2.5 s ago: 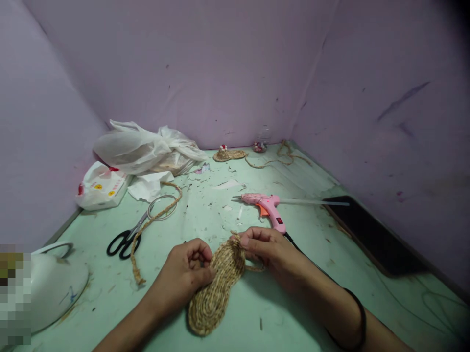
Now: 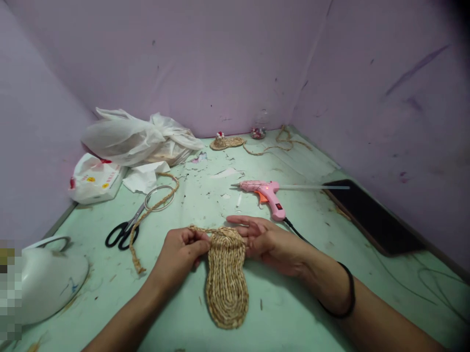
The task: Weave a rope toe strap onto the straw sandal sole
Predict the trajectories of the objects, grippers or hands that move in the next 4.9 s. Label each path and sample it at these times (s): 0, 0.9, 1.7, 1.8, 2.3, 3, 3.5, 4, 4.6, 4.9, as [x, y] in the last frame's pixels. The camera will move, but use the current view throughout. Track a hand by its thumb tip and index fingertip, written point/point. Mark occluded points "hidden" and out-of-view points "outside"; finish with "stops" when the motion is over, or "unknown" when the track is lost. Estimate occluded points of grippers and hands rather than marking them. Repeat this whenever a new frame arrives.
woven straw sandal sole with rope strap: [227, 278] [228, 270] [238, 284] [239, 286] [240, 293] [236, 283] [237, 290] [234, 288] [228, 302] [222, 286]
left hand: [212, 243]/[209, 244] [214, 238]/[211, 241] [222, 252]/[217, 253] [219, 254]/[216, 255] [216, 260]/[218, 259] [227, 249]/[217, 250] [221, 257]/[219, 260] [223, 251]/[224, 255] [220, 256]/[218, 274] [216, 248]/[223, 254]
right hand: [249, 254]/[229, 221] [247, 245]/[231, 221] [225, 253]/[225, 235] [223, 256]/[222, 237] [221, 260]/[226, 240] [223, 251]/[230, 231] [228, 253]/[231, 237] [229, 248]/[239, 236] [219, 232]/[224, 242] [241, 224]/[244, 239]

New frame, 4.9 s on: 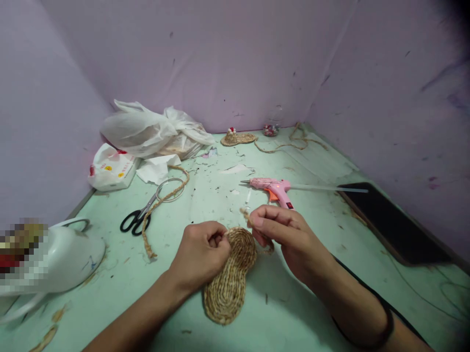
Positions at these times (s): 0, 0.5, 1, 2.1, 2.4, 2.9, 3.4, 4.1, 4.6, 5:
woven straw sandal sole with rope strap: [230, 276] [227, 275] [229, 276] [226, 275] [225, 292] [228, 296] [226, 292] [236, 296] [238, 296] [236, 293]
left hand: [224, 240]/[230, 247] [228, 237]/[233, 244] [228, 239]/[236, 243] [225, 233]/[228, 238] [226, 249]/[224, 250] [223, 252]/[227, 259] [227, 250]/[221, 250] [224, 252]/[221, 251] [225, 252]/[222, 252] [220, 246]/[219, 250]
right hand: [252, 218]/[254, 233] [236, 238]/[238, 244] [236, 234]/[238, 223] [237, 237]/[230, 232] [232, 248]/[226, 244] [234, 251]/[230, 248] [241, 249]/[230, 244] [236, 259]/[228, 250] [233, 253]/[232, 252] [230, 251]/[231, 250]

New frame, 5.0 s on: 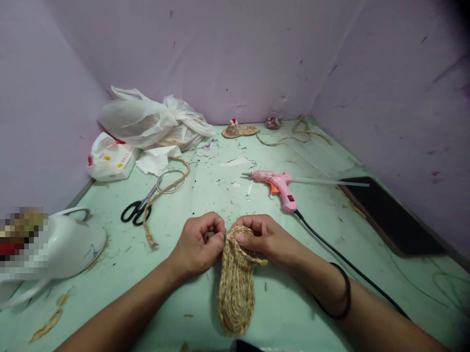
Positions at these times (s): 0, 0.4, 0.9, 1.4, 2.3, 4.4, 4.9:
woven straw sandal sole with rope strap: [237, 280] [237, 273] [236, 265] [237, 267] [232, 260] [225, 248] [224, 247]
left hand: [222, 236]/[221, 239] [217, 233]/[218, 238] [223, 226]/[223, 221] [231, 230]/[231, 232] [232, 230]/[224, 226] [220, 222]/[219, 216] [218, 222]/[218, 216]
right hand: [232, 240]/[232, 240] [233, 235]/[233, 233] [234, 228]/[233, 225] [233, 224]/[235, 229] [240, 226]/[234, 227] unknown

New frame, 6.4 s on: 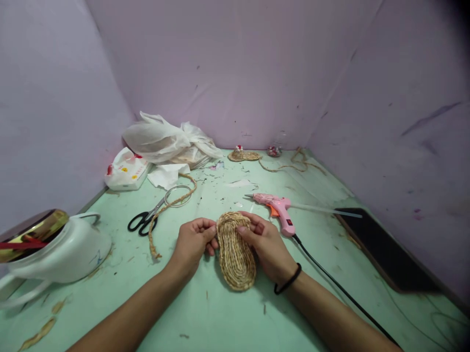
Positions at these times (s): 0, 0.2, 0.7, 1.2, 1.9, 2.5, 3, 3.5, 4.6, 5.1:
woven straw sandal sole with rope strap: [236, 251] [239, 246] [236, 246] [237, 243] [214, 219] [208, 219] [206, 220] stops
pink hot glue gun: [277, 206] [277, 206] [277, 206] [277, 206] [277, 206] [286, 192] [257, 201] [254, 209] stops
left hand: [221, 228]/[219, 229] [220, 226]/[217, 228] [218, 228]/[215, 220] [221, 227]/[217, 221] [205, 214]/[205, 218] [199, 207]/[200, 211] [198, 206]/[200, 210] [199, 209]/[201, 212] [200, 211]/[203, 216] [198, 211]/[201, 217]
right hand: [236, 227]/[238, 214] [239, 224]/[237, 213] [239, 223]/[240, 212] [242, 220]/[244, 211] [267, 216]/[265, 204] [278, 212]/[284, 211] [255, 226]/[246, 215] [251, 227]/[249, 216] [249, 232]/[248, 224] [251, 231]/[251, 224]

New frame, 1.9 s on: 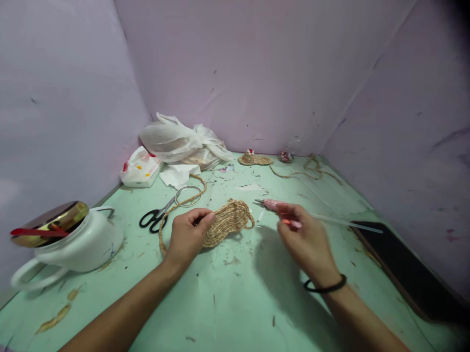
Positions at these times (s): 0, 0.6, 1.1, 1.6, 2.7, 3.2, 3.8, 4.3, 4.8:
pink hot glue gun: [288, 209] [300, 199] [271, 207] [266, 215] [262, 220] [264, 217] [268, 215] [266, 216] [263, 218]
left hand: [215, 216]/[214, 220] [209, 208]/[209, 213] [208, 208]/[209, 212] [209, 210]/[211, 214] [211, 213]/[213, 218] stops
right hand: [278, 223]/[276, 210] [290, 219]/[296, 219] [268, 232]/[257, 221] [263, 233]/[261, 222] [260, 238]/[259, 230] [262, 238]/[261, 230] [266, 235]/[263, 222] [264, 236]/[262, 226] [263, 238]/[261, 237]

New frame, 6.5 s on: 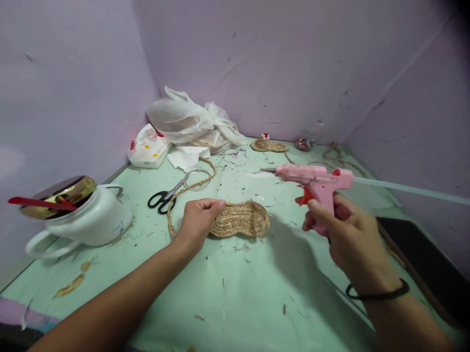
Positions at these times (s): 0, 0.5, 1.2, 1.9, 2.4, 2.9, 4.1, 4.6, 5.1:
woven straw sandal sole with rope strap: [234, 219] [248, 242] [245, 243] [248, 244] [249, 244] [249, 245] [253, 236] [251, 229] [257, 230]
pink hot glue gun: [320, 183] [308, 199] stops
left hand: [227, 203]/[228, 208] [246, 256]/[249, 225] [241, 253]/[246, 239] [239, 256]/[245, 240] [239, 255]/[245, 239] [240, 255]/[247, 240] [241, 245]/[253, 227] [241, 239]/[245, 219] [255, 239]/[248, 221]
right hand: [306, 202]/[307, 209] [302, 222]/[305, 220] [256, 260]/[253, 257] [311, 214]/[302, 209] [272, 233]/[265, 226] [269, 234]/[263, 233] [272, 226]/[271, 225] [290, 223]/[270, 207] [279, 229]/[265, 205]

